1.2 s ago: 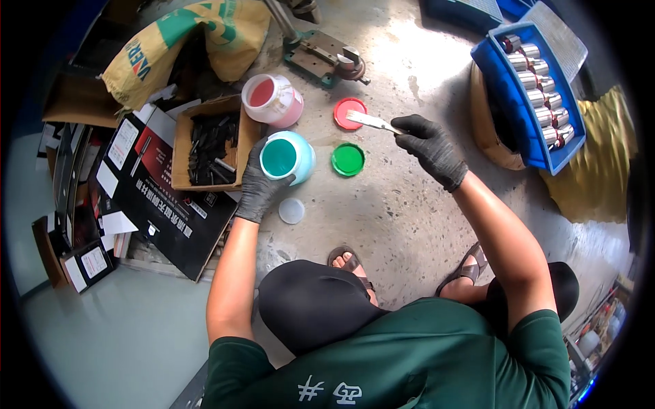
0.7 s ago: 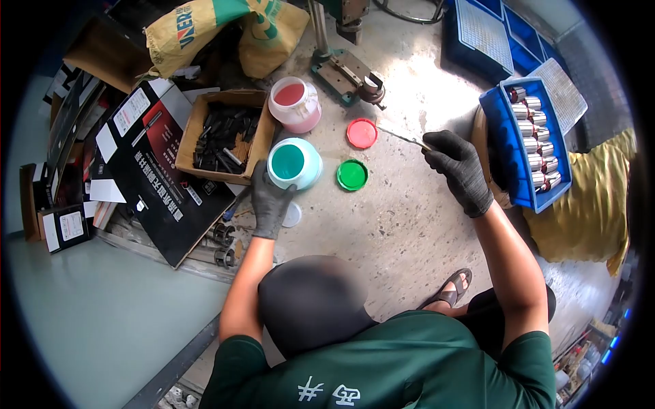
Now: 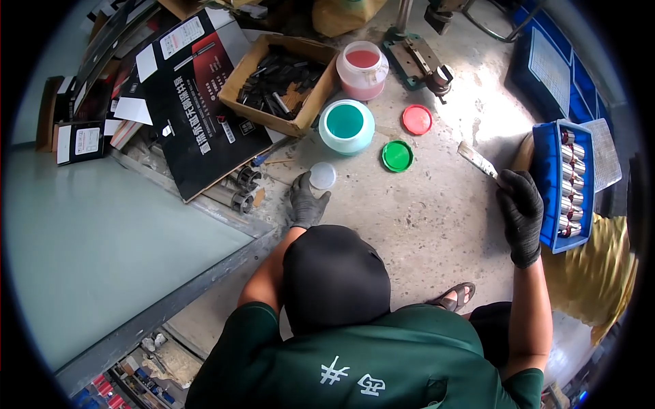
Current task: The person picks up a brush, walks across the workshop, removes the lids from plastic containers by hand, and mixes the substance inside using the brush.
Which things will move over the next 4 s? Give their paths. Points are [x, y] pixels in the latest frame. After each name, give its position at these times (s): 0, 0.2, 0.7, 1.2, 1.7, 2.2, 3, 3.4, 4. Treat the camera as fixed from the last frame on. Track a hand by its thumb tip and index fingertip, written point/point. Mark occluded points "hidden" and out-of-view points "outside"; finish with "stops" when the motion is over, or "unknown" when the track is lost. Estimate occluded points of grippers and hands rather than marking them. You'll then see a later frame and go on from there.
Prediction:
flat paint brush: [485, 167] [489, 166] [496, 166] [504, 160] [513, 163] [519, 162] [551, 197] [551, 196] [557, 184]
translucent white inner lid: [322, 176] [323, 177] [326, 173] [338, 115] [338, 122] [336, 120] [335, 121] hidden hidden
green plastic screw lid: [397, 156] [397, 156] [397, 156] [397, 156] [397, 156] [397, 156] [402, 157] [388, 121] [341, 122]
left hand: [327, 194]/[309, 172] [333, 190]/[317, 162] [337, 184]/[326, 158] [355, 130]/[336, 103] [353, 137]/[341, 111] [354, 136]/[344, 108] [402, 163]/[422, 154] [401, 146]/[395, 106] [353, 141]/[332, 102]
right hand: [501, 196]/[502, 177] [505, 198]/[507, 179] [512, 197]/[515, 179] [518, 190]/[521, 173] [526, 193]/[529, 178] [532, 193]/[535, 178] [555, 227]/[562, 212] [554, 225]/[560, 212] [560, 217]/[566, 200]

